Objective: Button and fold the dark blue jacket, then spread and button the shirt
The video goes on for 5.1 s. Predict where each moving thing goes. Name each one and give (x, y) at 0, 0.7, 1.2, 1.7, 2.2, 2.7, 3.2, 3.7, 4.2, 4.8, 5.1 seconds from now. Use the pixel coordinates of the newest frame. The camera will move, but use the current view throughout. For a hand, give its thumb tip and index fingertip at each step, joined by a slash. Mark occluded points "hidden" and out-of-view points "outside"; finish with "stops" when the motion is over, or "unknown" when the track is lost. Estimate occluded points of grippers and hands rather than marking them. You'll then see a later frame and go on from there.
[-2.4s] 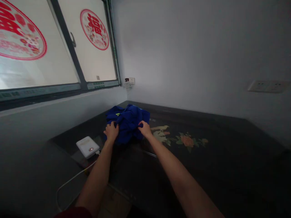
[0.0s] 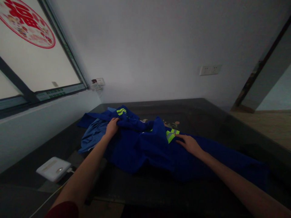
dark blue jacket with reflective stripes: (155, 147) (162, 126) (169, 129) (169, 151) (166, 152) (166, 162) (167, 165) (159, 155) (157, 159) (159, 132) (168, 117)
left hand: (118, 124)/(121, 121) (112, 73)/(110, 59) (115, 87)/(114, 82) (118, 163)/(125, 157) (145, 152)/(150, 146) (137, 184)/(148, 177) (137, 182)/(147, 177) outside/(199, 184) outside/(204, 197) (117, 119)/(125, 122) (108, 89)/(116, 91)
right hand: (176, 141)/(173, 136) (232, 123)/(230, 120) (242, 120)/(239, 118) unknown

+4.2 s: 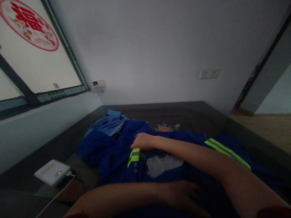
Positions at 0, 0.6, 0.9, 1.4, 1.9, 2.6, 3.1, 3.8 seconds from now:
dark blue jacket with reflective stripes: (159, 162) (161, 135) (171, 120) (161, 160) (158, 162) (161, 155) (156, 159) (159, 147)
left hand: outside/(207, 202) (120, 122)/(127, 124) (112, 92)/(120, 94) (125, 146)/(133, 146) (127, 148)/(126, 141) (122, 123)/(125, 118) (123, 126)/(121, 124) (114, 108)/(115, 107)
right hand: (138, 146)/(135, 149) (196, 88)/(194, 87) (226, 63)/(219, 70) (201, 129)/(199, 127) (181, 151)/(182, 145) (191, 115)/(187, 110) (175, 130)/(173, 127) (181, 94)/(180, 93)

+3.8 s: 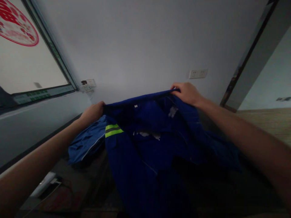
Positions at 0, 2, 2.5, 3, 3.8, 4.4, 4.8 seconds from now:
dark blue jacket with reflective stripes: (150, 145) hidden (153, 72) (158, 82) (158, 86) (160, 91) (160, 89)

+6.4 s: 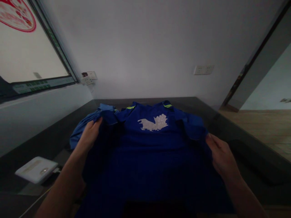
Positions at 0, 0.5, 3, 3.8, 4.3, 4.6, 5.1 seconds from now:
dark blue jacket with reflective stripes: (152, 151) (156, 158) (155, 156) (157, 153) stops
left hand: (104, 119)/(108, 124) outside/(171, 195) (112, 129)/(114, 124) (162, 163)/(171, 158) (160, 163)/(170, 157) (158, 151)/(164, 145) (142, 138)/(141, 139)
right hand: (203, 136)/(193, 133) (189, 169)/(178, 164) (200, 164)/(194, 161) (195, 152)/(190, 148) (238, 102)/(228, 99) (222, 111)/(216, 111) (171, 126)/(171, 122)

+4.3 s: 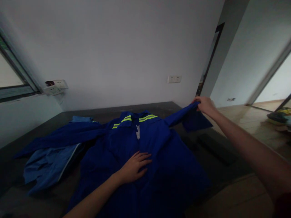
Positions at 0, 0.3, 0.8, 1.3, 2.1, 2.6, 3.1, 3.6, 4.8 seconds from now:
dark blue jacket with reflective stripes: (141, 159) (141, 159) (140, 159) (139, 164) (139, 166) (136, 169) (137, 167) (137, 168) (139, 167)
left hand: (145, 171)/(154, 162) (142, 159)/(147, 152) (125, 148)/(124, 150) (117, 150)/(116, 153) (132, 135)/(127, 130) (121, 130)/(123, 128) (126, 135)/(125, 129) (128, 132)/(129, 130) (132, 135)/(132, 134)
right hand: (198, 105)/(192, 103) (190, 113)/(187, 113) (153, 131)/(152, 128) (151, 145)/(147, 140) (142, 136)/(140, 138) (129, 134)/(130, 132) (133, 132)/(136, 128) (132, 134)/(131, 129) (137, 132)/(136, 129)

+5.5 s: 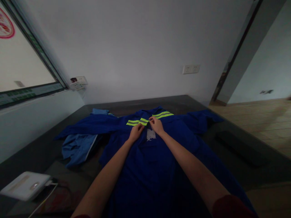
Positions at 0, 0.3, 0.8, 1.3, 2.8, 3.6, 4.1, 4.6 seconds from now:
left hand: (144, 127)/(143, 129) (144, 127)/(143, 129) (145, 116)/(145, 118) (148, 128)/(148, 129) (148, 126)/(148, 126) (148, 127)/(149, 127) (149, 126)/(149, 127) (148, 125)/(150, 124)
right hand: (150, 122)/(149, 120) (155, 124)/(155, 119) (156, 114)/(155, 114) (153, 122)/(151, 121) (151, 125)/(149, 123) (152, 124)/(149, 124) (152, 126)/(151, 126) (153, 126)/(153, 126)

